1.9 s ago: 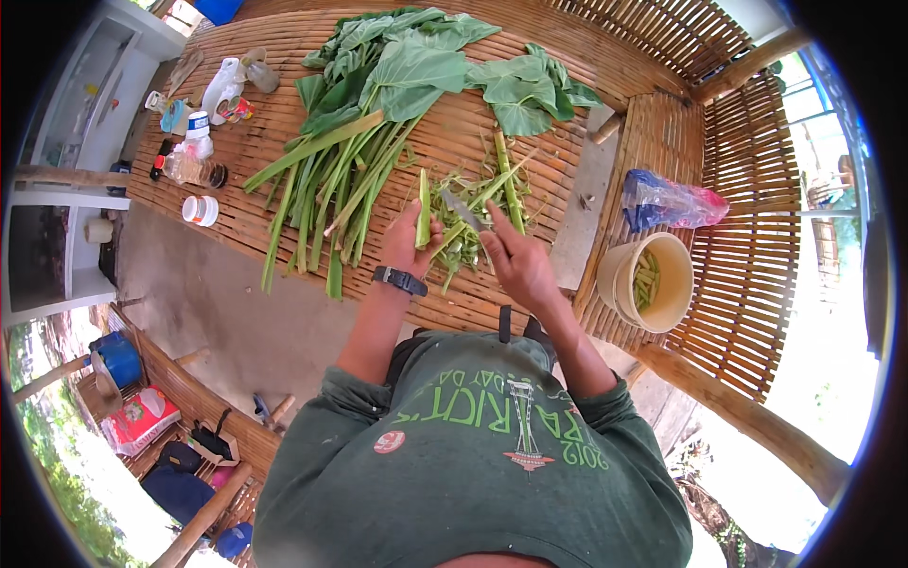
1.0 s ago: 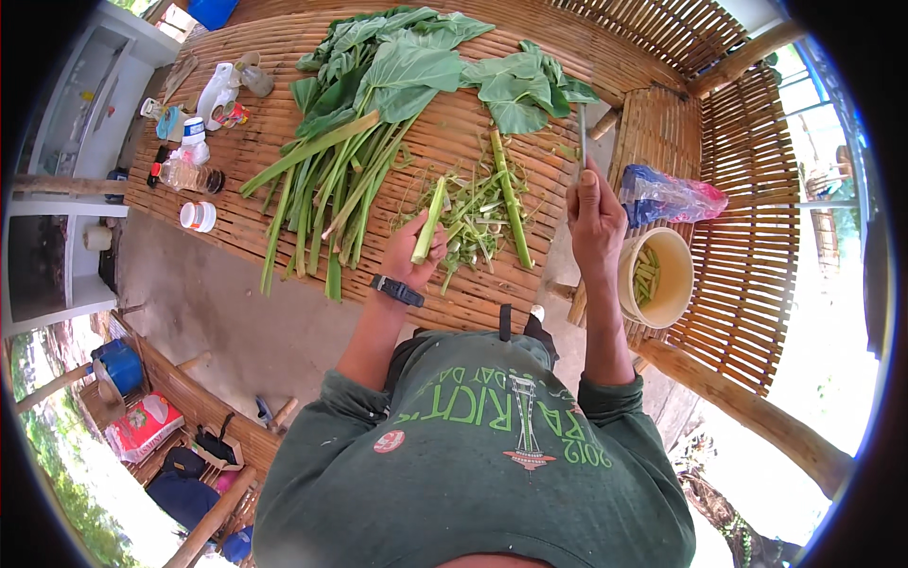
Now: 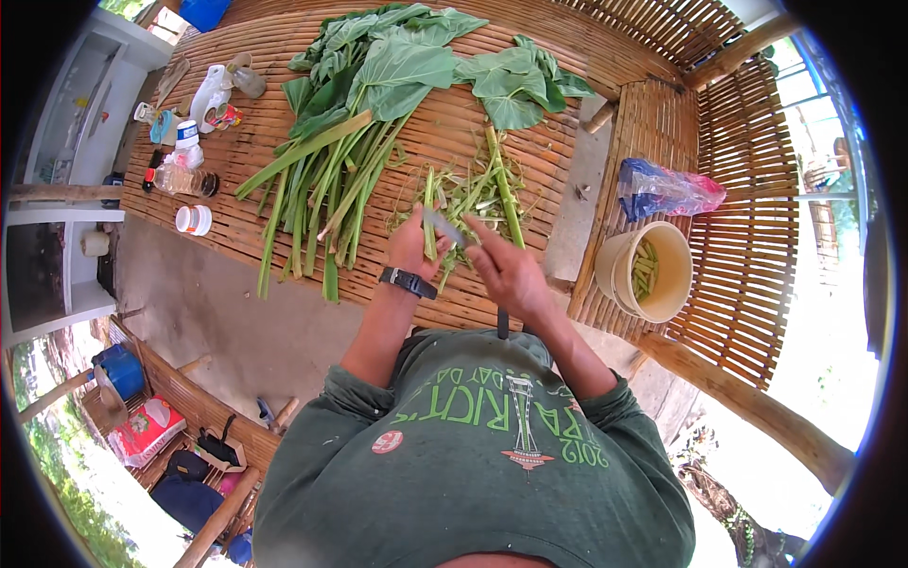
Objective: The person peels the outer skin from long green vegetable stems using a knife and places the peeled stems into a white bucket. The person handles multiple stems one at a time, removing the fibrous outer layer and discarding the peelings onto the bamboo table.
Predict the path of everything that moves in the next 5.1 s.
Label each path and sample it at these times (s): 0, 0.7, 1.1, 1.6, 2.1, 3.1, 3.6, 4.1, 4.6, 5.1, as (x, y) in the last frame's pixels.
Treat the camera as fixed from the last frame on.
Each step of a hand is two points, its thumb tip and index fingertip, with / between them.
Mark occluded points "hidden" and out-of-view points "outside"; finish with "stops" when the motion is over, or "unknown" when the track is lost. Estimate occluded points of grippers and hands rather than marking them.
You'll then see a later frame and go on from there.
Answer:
kitchen knife with black handle: (458, 236) (531, 175) (481, 216) (435, 258) (574, 165) (468, 197) (463, 196) (475, 204) (493, 235) (438, 284)
slender pale green stem piece: (428, 213) (440, 211) (425, 211) (431, 206) (434, 216) (443, 213) (434, 226) (442, 200) (411, 220) (421, 229)
left hand: (416, 202)/(436, 206) (423, 205)/(440, 204) (412, 201)/(433, 205) (421, 196)/(439, 197) (425, 206)/(450, 206) (443, 222)/(440, 201) (452, 214)/(449, 197) (443, 207)/(438, 190) (393, 188)/(398, 177) (405, 195)/(419, 207)
right hand: (472, 252)/(473, 216) (537, 194)/(530, 173) (490, 234)/(508, 193) (449, 276)/(442, 242) (579, 184)/(570, 158) (480, 213)/(487, 177) (475, 214)/(482, 179) (491, 195)/(481, 223) (489, 241)/(495, 226) (451, 298)/(445, 257)

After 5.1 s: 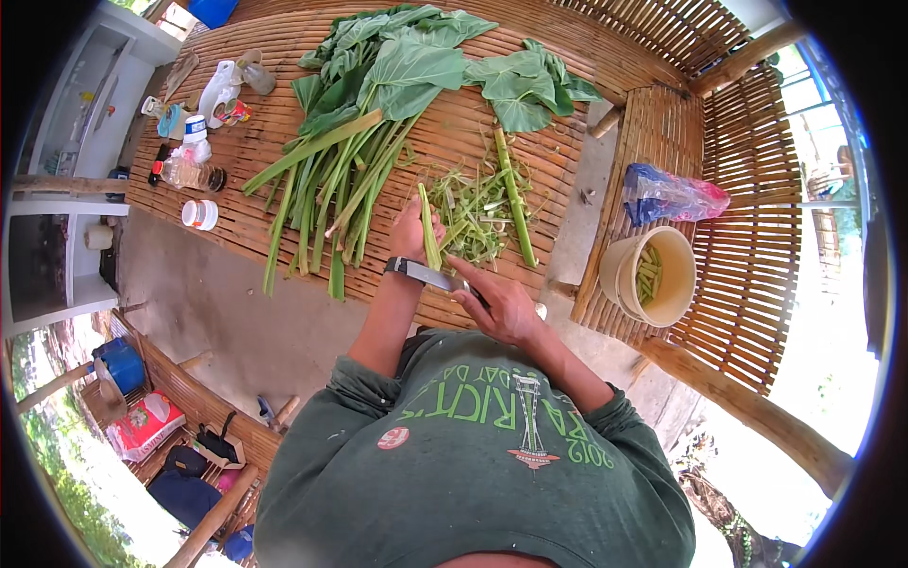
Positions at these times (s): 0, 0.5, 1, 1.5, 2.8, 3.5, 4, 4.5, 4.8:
kitchen knife with black handle: (447, 283) (445, 263) (453, 237) (458, 212) (634, 251) (697, 305) (617, 344) (606, 277) (554, 254)
slender pale green stem piece: (428, 229) (437, 229) (457, 209) (455, 224) (614, 222) (674, 279) hidden hidden hidden
long thick green stem: (514, 199) (514, 199) (514, 199) (514, 199) (514, 199) (514, 199) (514, 199) (515, 187) (511, 223)
left hand: (413, 194)/(427, 206) (430, 198)/(441, 211) (434, 219)/(448, 209) (439, 237)/(453, 223) (586, 241)/(586, 228) (667, 272)/(665, 267) (666, 272)/(665, 251) (505, 231)/(493, 223) (491, 246)/(499, 246)
right hand: (459, 296)/(454, 255) (456, 281)/(452, 245) (467, 259)/(466, 223) (473, 233)/(473, 203) (632, 274)/(634, 258) (697, 319)/(691, 307) (616, 354)/(608, 349) (611, 287)/(600, 287) (559, 267)/(545, 271)

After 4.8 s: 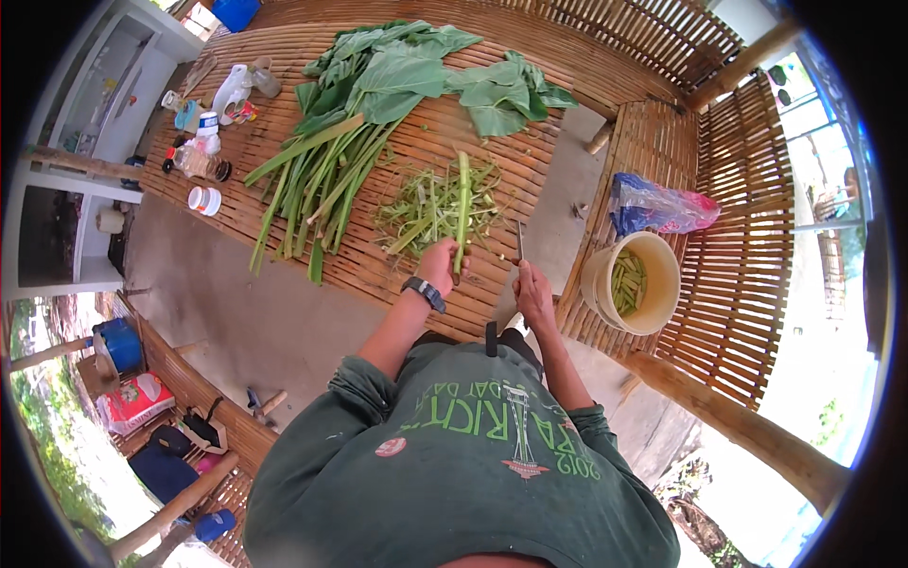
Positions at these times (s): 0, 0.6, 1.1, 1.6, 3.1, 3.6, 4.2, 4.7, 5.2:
kitchen knife with black handle: (521, 251) (472, 246) (475, 253) (441, 231) (433, 220) (401, 240) (470, 192) (397, 244) (481, 178)
long thick green stem: (463, 210) (432, 229) (421, 214) stops
short thick green stem piece: hidden hidden (408, 228) (406, 203) (408, 220) (411, 220) (408, 223) stops
left hand: (457, 240)/(466, 242) (444, 257)/(448, 254) (409, 246)/(403, 234) (409, 204)/(410, 201) (403, 197)/(413, 205) (406, 199)/(416, 208) (405, 206)/(418, 207) (405, 202)/(413, 217) (399, 208)/(411, 211)
right hand: (523, 264)/(513, 268) (458, 256)/(466, 263) (463, 261)/(477, 255) (425, 242)/(433, 234) (440, 234)/(450, 199) (409, 255)/(407, 225) (464, 207)/(473, 182) (406, 259)/(404, 230) (479, 195)/(490, 175)

